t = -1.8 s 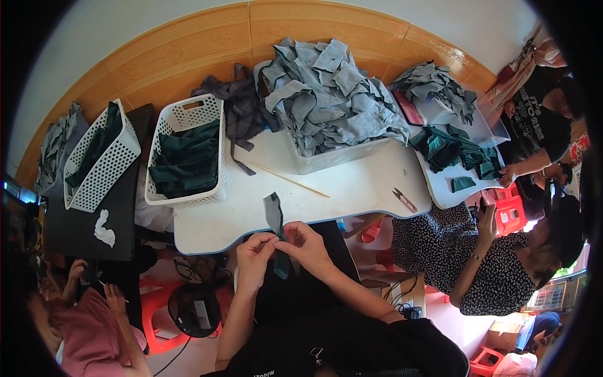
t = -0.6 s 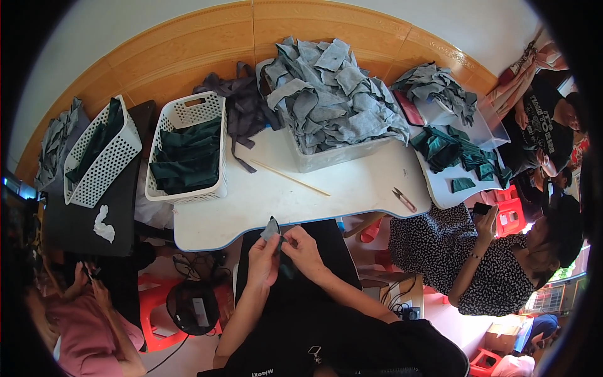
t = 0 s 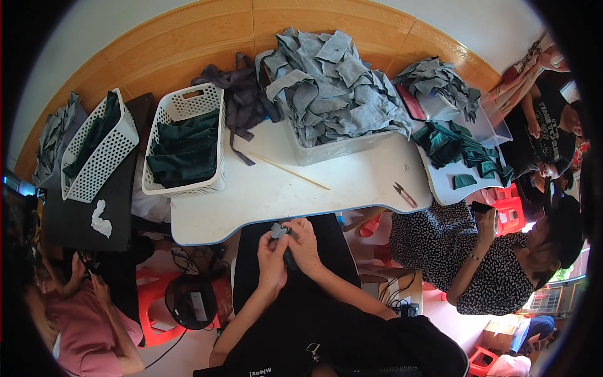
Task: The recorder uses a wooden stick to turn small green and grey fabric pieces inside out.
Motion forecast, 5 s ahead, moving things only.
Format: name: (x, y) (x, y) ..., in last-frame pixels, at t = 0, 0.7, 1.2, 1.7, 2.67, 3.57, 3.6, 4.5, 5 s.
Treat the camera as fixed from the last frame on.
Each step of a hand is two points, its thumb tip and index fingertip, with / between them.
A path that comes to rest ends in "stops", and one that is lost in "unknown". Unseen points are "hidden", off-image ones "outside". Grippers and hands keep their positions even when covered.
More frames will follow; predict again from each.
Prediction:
green and grey fabric piece: (282, 237) (277, 260) (279, 243) (297, 228) (268, 193) stops
green and grey fabric piece: hidden hidden hidden hidden (253, 137) (283, 207) (284, 207) (282, 219) (292, 221)
left hand: (279, 245)/(279, 240) (278, 256)/(279, 258) (269, 254)/(268, 243) (277, 234)/(276, 225) (260, 220)/(250, 198) (267, 234)/(267, 231) (269, 234)/(270, 231) (272, 228)/(273, 225) (287, 236)/(293, 238)
right hand: (283, 244)/(281, 233) (279, 267)/(283, 273) (295, 241)/(291, 257) (294, 260)/(286, 242) (280, 135)/(283, 140) (276, 230)/(278, 232) (275, 230)/(278, 232) (282, 236)/(277, 232) (293, 230)/(292, 221)

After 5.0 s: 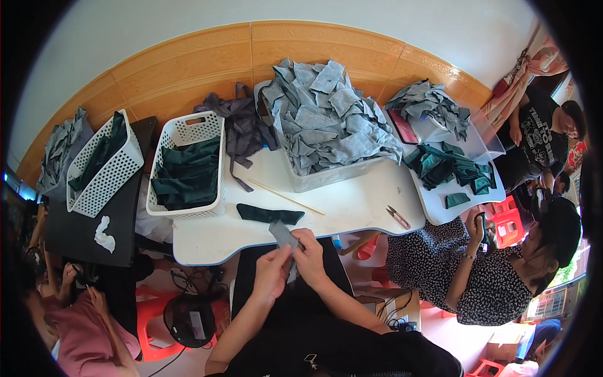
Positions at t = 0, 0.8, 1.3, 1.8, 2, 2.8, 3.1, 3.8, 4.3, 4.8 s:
green and grey fabric piece: (287, 245) (284, 239) (280, 268) (273, 261) (259, 246) (279, 251) (280, 246) (283, 244) (281, 258) (286, 250)
left hand: (283, 259)/(288, 260) (281, 250)/(280, 250) (286, 260)/(283, 262) (266, 263)/(264, 253) (242, 251)/(243, 245) (272, 263)/(271, 257) (271, 261)/(270, 255) (278, 258)/(279, 257) (272, 254)/(276, 255) (274, 253)/(288, 256)
right hand: (288, 253)/(287, 245) (287, 249)/(284, 241) (281, 278)/(277, 280) (306, 258)/(275, 269) (294, 278)/(289, 251) (298, 238)/(295, 220) (278, 261)/(280, 250) (284, 258)/(286, 249) (280, 264)/(277, 257) (290, 263)/(290, 255)

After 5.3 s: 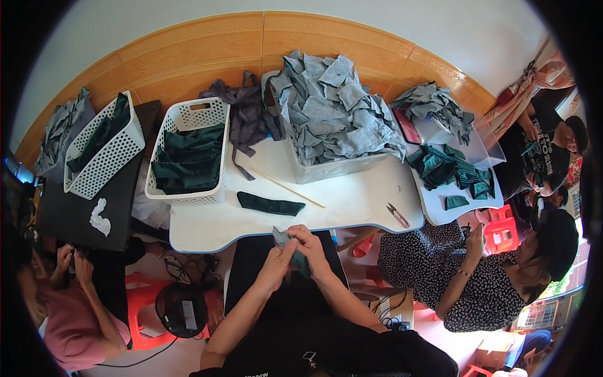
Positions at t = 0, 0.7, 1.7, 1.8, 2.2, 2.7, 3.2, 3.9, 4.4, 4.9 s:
green and grey fabric piece: (291, 250) (274, 252) (272, 242) (276, 237) (268, 208) stops
green and grey fabric piece: (337, 71) (337, 71) (337, 71) (337, 71) (337, 71) (356, 63) (329, 203) (281, 235) (296, 233) (282, 233)
left hand: (289, 251)/(298, 259) (273, 248)/(275, 252) (242, 253)/(237, 243) (245, 246)/(243, 237) (265, 241)/(267, 233) (272, 261)/(277, 253) (280, 228)/(296, 224) (269, 242)/(272, 237) (278, 247)/(280, 246) (282, 253)/(279, 251)
right hand: (285, 252)/(280, 243) (279, 258)/(275, 261) (307, 250)/(306, 244) (309, 247)/(309, 238) (337, 162)/(339, 153) (345, 85)/(349, 87) (343, 215)/(333, 208) (286, 255)/(286, 256) (286, 248)/(288, 244) (285, 244)/(282, 238)

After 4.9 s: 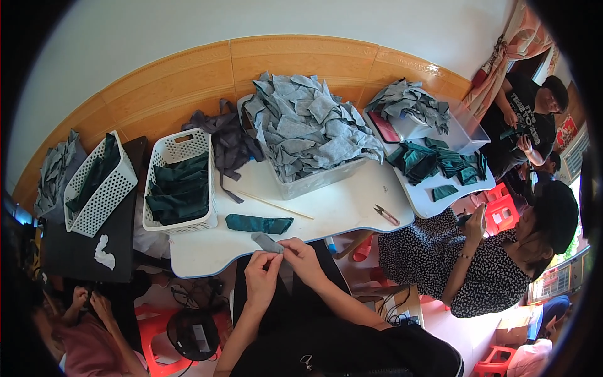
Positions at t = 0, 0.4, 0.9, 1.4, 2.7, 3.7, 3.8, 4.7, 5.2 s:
green and grey fabric piece: (275, 250) (274, 262) (283, 261) (284, 261) (264, 266) (271, 248) (269, 250) (266, 263) (259, 258)
left hand: (277, 268)/(274, 267) (269, 263)/(269, 260) (273, 263)/(276, 260) (278, 266)/(284, 265) (255, 274)/(254, 265) (262, 265)/(263, 260) (261, 265)/(262, 261) (274, 275)/(277, 274) (258, 260)/(264, 264)
right hand: (280, 260)/(276, 254) (275, 268)/(277, 264) (279, 270)/(282, 265) (285, 265)/(281, 256) (286, 258)/(272, 276) (276, 256)/(276, 258) (266, 266)/(268, 259) (281, 280)/(279, 275) (270, 271)/(268, 262)

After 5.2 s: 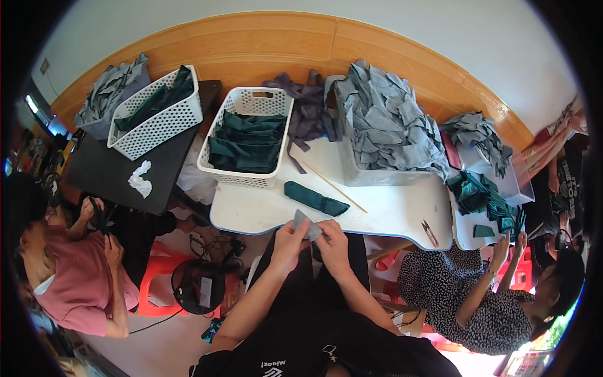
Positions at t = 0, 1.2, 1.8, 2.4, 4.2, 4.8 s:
green and grey fabric piece: (307, 228) (323, 238) (306, 242) (299, 246) (296, 236) (311, 190)
left hand: (306, 229)/(310, 235) (304, 245)/(322, 248) (301, 238)/(295, 250) (298, 238)/(285, 249) (267, 240)/(290, 229) (275, 203)/(277, 193)
right hand: (312, 244)/(313, 235) (316, 256)/(313, 246) (302, 261)/(302, 252) (295, 262)/(293, 258) (313, 258)/(310, 262) (338, 215)/(336, 208)

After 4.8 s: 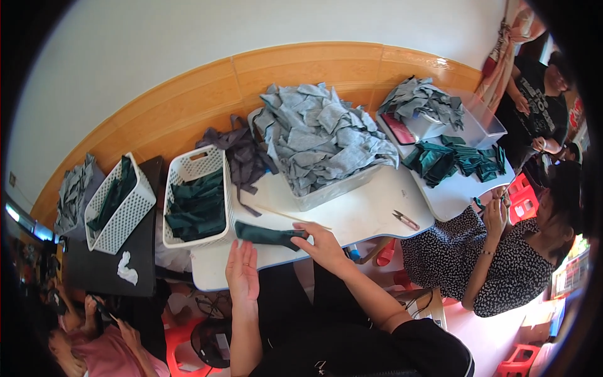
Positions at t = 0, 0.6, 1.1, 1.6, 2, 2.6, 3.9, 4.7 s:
green and grey fabric piece: hidden (314, 132) (257, 260) (256, 281) (272, 288) (281, 289) (286, 290) (288, 285)
left hand: (239, 261)/(240, 250) (274, 289)/(277, 281) (247, 279)/(248, 265) (246, 291)/(246, 286) (262, 298)/(266, 296) (278, 299)/(280, 296) (288, 303)/(294, 303) (286, 291)/(290, 288)
right hand: (294, 255)/(292, 248) (321, 149)/(322, 141) (262, 273)/(262, 273) (257, 289)/(260, 288) (274, 299)/(280, 297) (283, 294)/(288, 295) (290, 297)/(286, 292) (290, 289)/(283, 283)

